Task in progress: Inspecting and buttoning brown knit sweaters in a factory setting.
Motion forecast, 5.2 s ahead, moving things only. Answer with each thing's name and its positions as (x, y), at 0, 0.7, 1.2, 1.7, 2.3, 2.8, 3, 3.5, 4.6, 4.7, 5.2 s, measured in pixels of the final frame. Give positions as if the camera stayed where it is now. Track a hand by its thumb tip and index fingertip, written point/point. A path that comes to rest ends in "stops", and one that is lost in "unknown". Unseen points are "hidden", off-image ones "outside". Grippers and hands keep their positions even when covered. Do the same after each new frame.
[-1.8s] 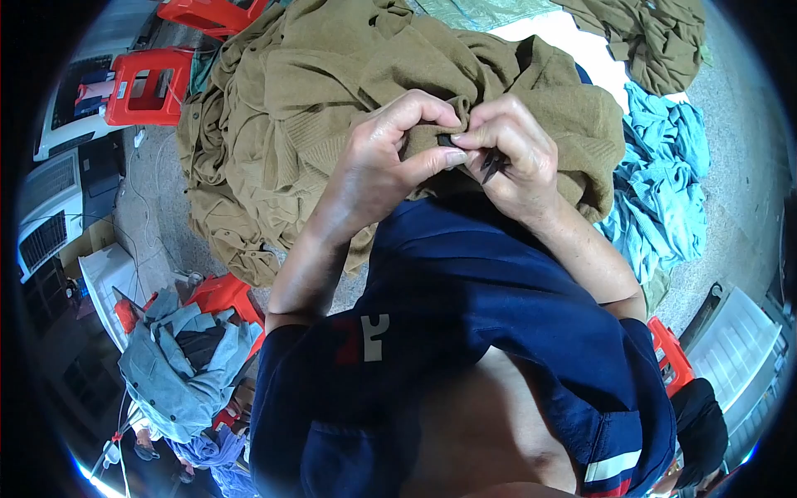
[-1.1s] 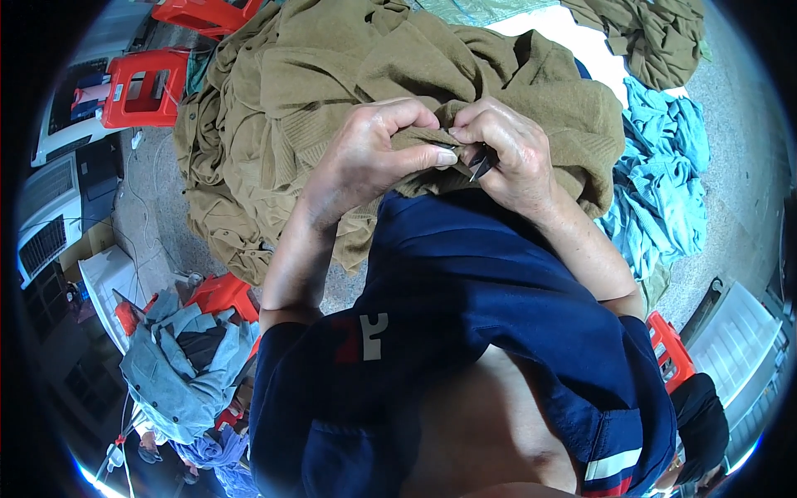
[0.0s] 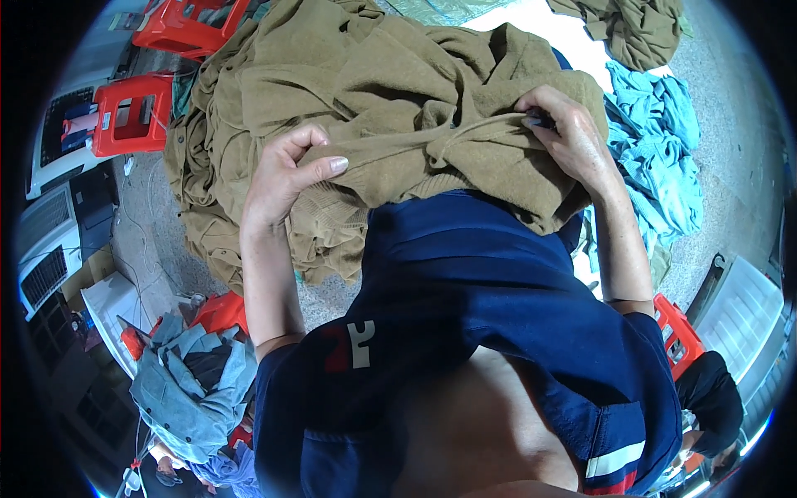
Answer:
brown knit cardigan: (448, 110) (434, 104) (468, 108) (447, 100) (443, 99) (446, 102) (444, 105) (445, 105) (444, 109) stops
black thread snips: (539, 118) (555, 97) (550, 191) (430, 152) (448, 142) (440, 163) (444, 165) (428, 188) (442, 207) (444, 206) (448, 203)
left hand: (343, 164)/(333, 157) (318, 127)/(331, 126) (347, 156)/(339, 132) (408, 162)/(406, 148) (407, 143)/(408, 139) (413, 161)/(413, 158) (415, 164)/(412, 164) (415, 183)/(414, 187) (417, 189)/(412, 193) (417, 188)/(413, 191) (426, 183)/(425, 181)
right hand: (536, 126)/(525, 108) (544, 98)/(547, 86) (548, 207)/(549, 184) (434, 156)/(434, 143) (442, 148)/(430, 132) (431, 174)/(438, 163) (434, 173)/(442, 163) (433, 191)/(439, 180) (443, 209)/(450, 196) (443, 207)/(449, 193) (443, 204)/(449, 187)

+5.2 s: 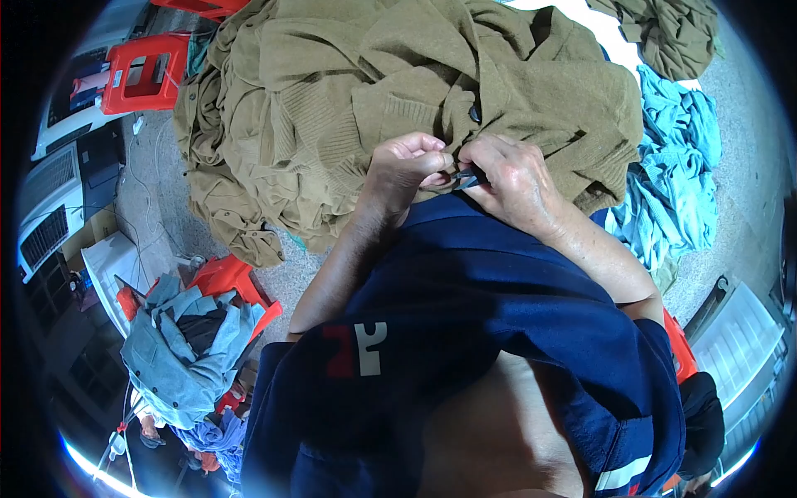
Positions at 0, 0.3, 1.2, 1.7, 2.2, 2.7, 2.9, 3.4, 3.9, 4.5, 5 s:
brown knit cardigan: (471, 85) (472, 83) (473, 76) (475, 74) (477, 73) (476, 74) (475, 75) (477, 77) (477, 79) (476, 73) (479, 67)
black thread snips: (468, 178) (529, 154) (497, 144) (503, 123) (504, 128) (497, 140) (497, 137) (490, 142) (563, 125) (511, 150) (526, 132)
left hand: (447, 154)/(446, 153) (392, 139)/(403, 138) (470, 153)/(469, 141) (465, 128)/(464, 122) (469, 126)/(468, 122) (465, 123)/(466, 118) (466, 121)/(467, 118) (469, 123)/(462, 129) (412, 120)/(410, 111) (452, 76)/(429, 57) (437, 71)/(439, 68)
right hand: (463, 179)/(471, 160) (504, 150)/(509, 141) (502, 154)/(506, 131) (492, 131)/(505, 117) (497, 132)/(501, 122) (495, 137)/(491, 127) (486, 142)/(490, 129) (490, 146)/(493, 135) (534, 119)/(538, 107) (510, 149)/(507, 134) (503, 113)/(503, 103)

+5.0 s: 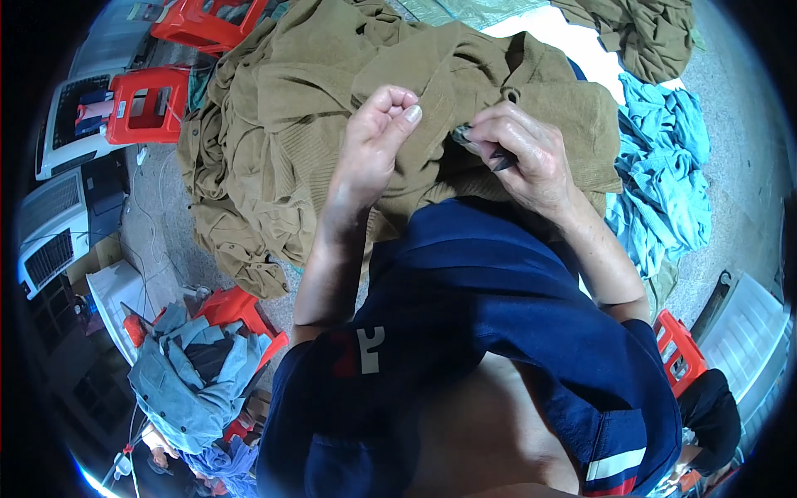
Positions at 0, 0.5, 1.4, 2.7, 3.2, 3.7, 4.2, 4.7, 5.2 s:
brown knit cardigan: (455, 102) (444, 99) (453, 122) (464, 116) (421, 111) (438, 93) (434, 91) (439, 90) (444, 90)
black thread snips: (502, 159) (477, 172) (485, 235) (603, 177) (569, 178) (507, 181) (481, 161) (504, 145) (507, 144)
left hand: (417, 109)/(419, 106) (416, 134)/(417, 120) (308, 168)/(307, 155) (235, 135)/(243, 116) (232, 132)/(234, 120) (448, 133)/(453, 128) (453, 158)/(446, 131) (461, 156)/(445, 126) (469, 168)/(441, 152)
right hand: (480, 143)/(478, 134) (451, 146)/(454, 140) (477, 229)/(483, 218) (583, 172)/(603, 155) (627, 151)/(635, 148) (483, 166)/(473, 150) (466, 148)/(459, 124) (467, 148)/(468, 131) (473, 151)/(479, 141)

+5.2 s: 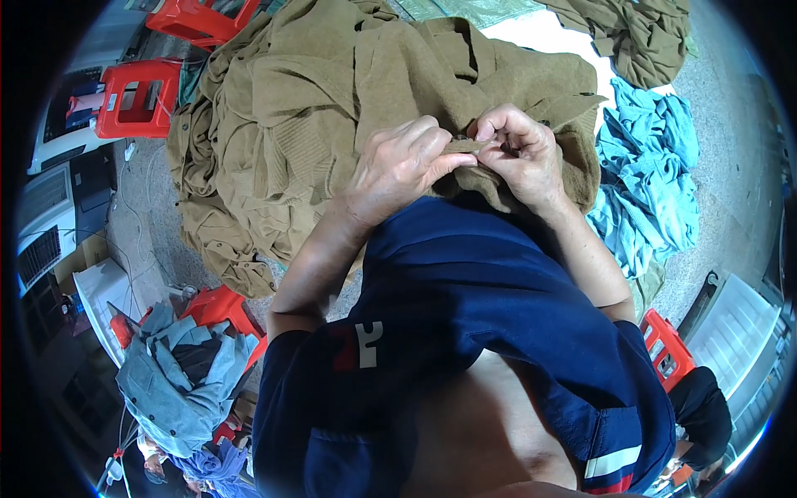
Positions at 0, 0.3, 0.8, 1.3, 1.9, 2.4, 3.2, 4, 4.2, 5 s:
brown knit cardigan: (446, 90) (447, 92) (443, 111) (437, 102) (447, 81) (444, 81) (452, 104) (446, 88) (445, 79) (450, 97)
black thread snips: (506, 144) (501, 147) (509, 150) (572, 124) (485, 184) (476, 148) (500, 142) (483, 192) (478, 166) (478, 124)
left hand: (467, 167)/(441, 151) (445, 138)/(438, 134) (345, 182)/(331, 180) (326, 192)/(314, 186) (457, 160)/(447, 132) (449, 151)/(427, 120) (358, 174)/(347, 170) (445, 163)/(434, 124) (447, 167)/(431, 127) (398, 139)/(388, 131)
right hand: (472, 151)/(478, 141) (470, 145)/(475, 127) (487, 165)/(492, 147) (550, 129)/(542, 110) (454, 154)/(464, 131) (446, 142)/(454, 122) (494, 147)/(492, 134) (448, 165)/(455, 154) (445, 148)/(446, 126) (487, 128)/(482, 116)

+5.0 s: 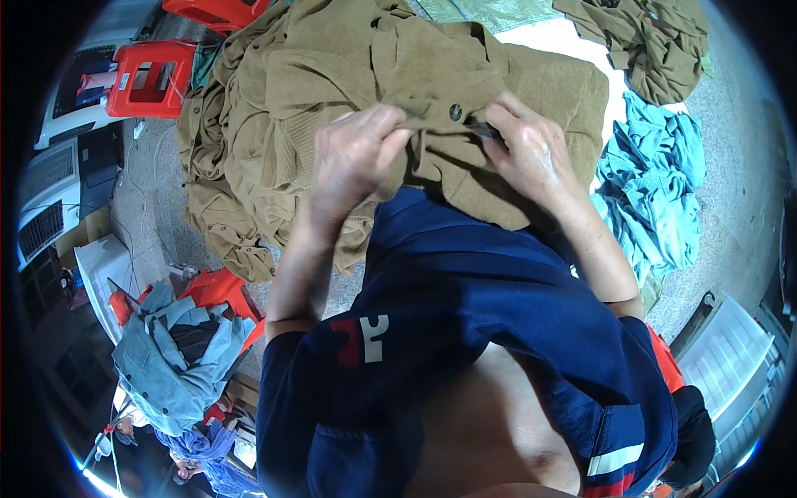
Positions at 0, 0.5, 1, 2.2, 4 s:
brown knit cardigan: (461, 102) (461, 112) (480, 109) (483, 103) (340, 88)
black thread snips: (486, 131) (545, 128) (497, 223) (508, 168) hidden
left hand: (407, 140)/(398, 131) (337, 169)/(318, 174) (456, 154)/(461, 131) (459, 177)/(454, 156) (344, 107)/(336, 105)
right hand: (494, 135)/(491, 123) (538, 137)/(528, 120) (478, 179)/(484, 169) (474, 170)/(486, 162) (611, 29)/(598, 22)

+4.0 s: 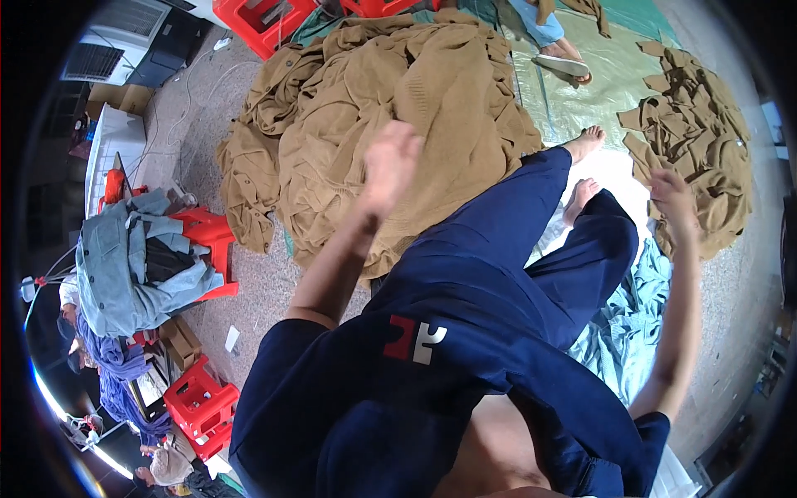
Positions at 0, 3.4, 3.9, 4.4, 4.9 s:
brown knit cardigan: hidden (541, 223) (519, 226) (581, 249) (545, 241)
black thread snips: hidden hidden (514, 310) (620, 403) (586, 308)
left hand: (430, 143)/(424, 137) (285, 68)/(300, 45) (581, 207)/(586, 170) (648, 112)/(655, 126) (569, 206)/(571, 220)
right hand: (666, 185)/(659, 175) (667, 327)/(667, 322) (509, 319)/(507, 311) (620, 397)/(625, 390) (574, 300)/(594, 290)

